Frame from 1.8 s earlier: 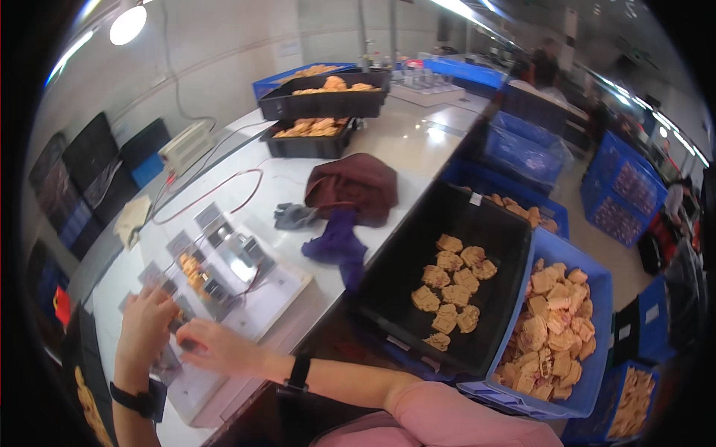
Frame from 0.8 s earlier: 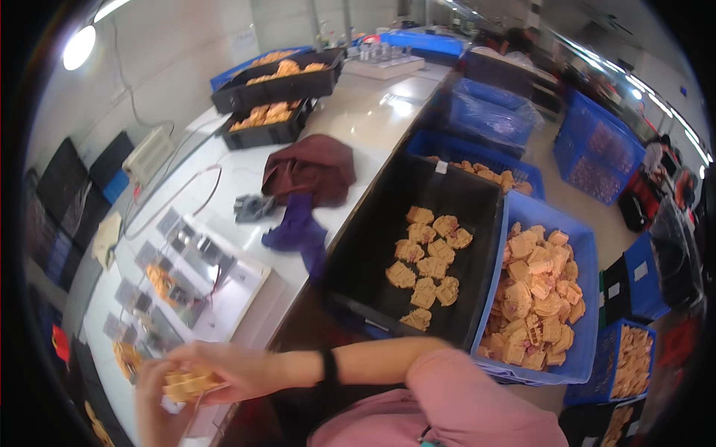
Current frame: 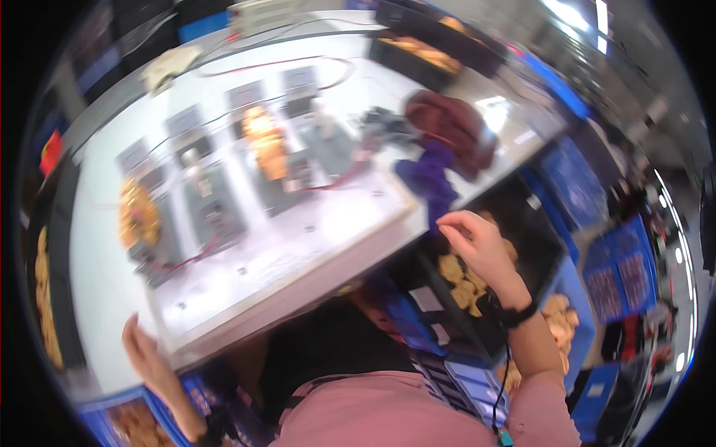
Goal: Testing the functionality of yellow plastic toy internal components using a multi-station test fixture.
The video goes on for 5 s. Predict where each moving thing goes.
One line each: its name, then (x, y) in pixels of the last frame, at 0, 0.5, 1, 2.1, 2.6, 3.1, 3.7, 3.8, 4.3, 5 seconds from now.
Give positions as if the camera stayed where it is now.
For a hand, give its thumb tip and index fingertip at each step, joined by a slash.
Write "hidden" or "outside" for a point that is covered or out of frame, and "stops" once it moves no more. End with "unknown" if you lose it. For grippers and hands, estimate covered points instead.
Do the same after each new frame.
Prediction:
right hand: (447, 232)/(445, 226) (314, 233)/(315, 225) (308, 238)/(310, 230) (322, 234)/(321, 226) (325, 232)/(323, 225) (324, 230)/(324, 221) (323, 230)/(322, 222) (320, 232)/(321, 223) (310, 232)/(312, 223) (313, 230)/(318, 224)

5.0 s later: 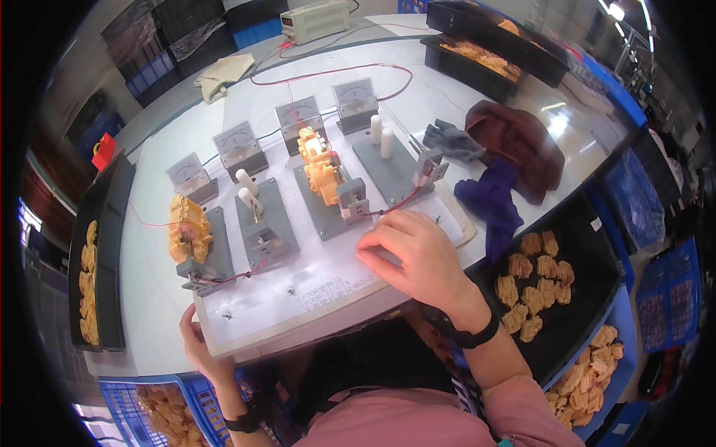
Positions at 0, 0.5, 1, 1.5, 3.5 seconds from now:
right hand: (367, 254)/(373, 249) (365, 258)/(370, 249) (354, 257)/(361, 252) stops

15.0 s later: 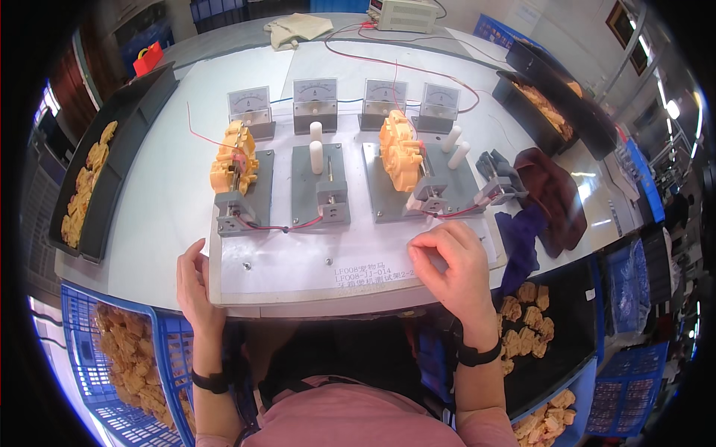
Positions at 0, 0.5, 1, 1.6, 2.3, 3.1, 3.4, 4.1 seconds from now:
yellow plastic toy gearbox: (401, 151) (401, 151) (401, 151) (401, 151) (398, 155) (349, 373) (531, 340) hidden
left hand: (203, 261)/(200, 243) (203, 260)/(200, 243) (203, 260)/(201, 243) (189, 252)/(182, 226) (393, 160)/(402, 151) (343, 396)/(337, 322) (244, 302)/(248, 275) (214, 254)/(213, 236)
right hand: (417, 250)/(421, 247) (416, 247)/(420, 245) (415, 248)/(423, 242) (427, 235)/(453, 193) (411, 227)/(425, 206) (365, 383)/(361, 347) (534, 355)/(544, 335) (533, 292)/(533, 284)

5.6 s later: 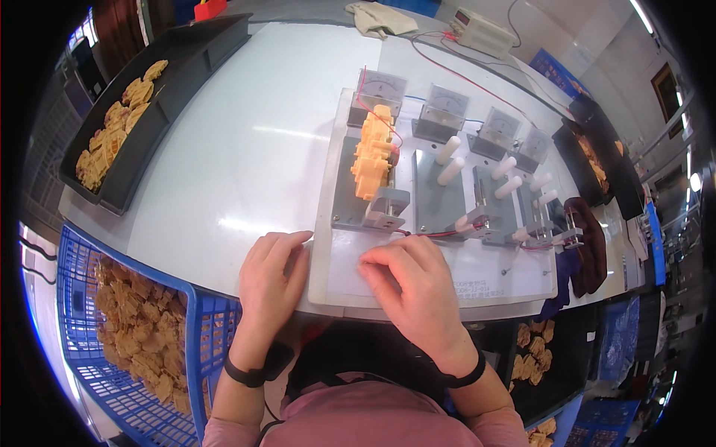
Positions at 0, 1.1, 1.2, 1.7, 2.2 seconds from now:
yellow plastic toy gearbox: (375, 153) (375, 153) (375, 153) (375, 153) (386, 76)
left hand: (301, 252)/(305, 236) (278, 244)/(279, 217) (276, 244)/(277, 219) (326, 178)/(315, 137) (378, 75)/(381, 43)
right hand: (369, 269)/(375, 262) (359, 268)/(374, 256) (360, 267)/(376, 254) (359, 260)/(385, 206) (366, 271)/(403, 197)

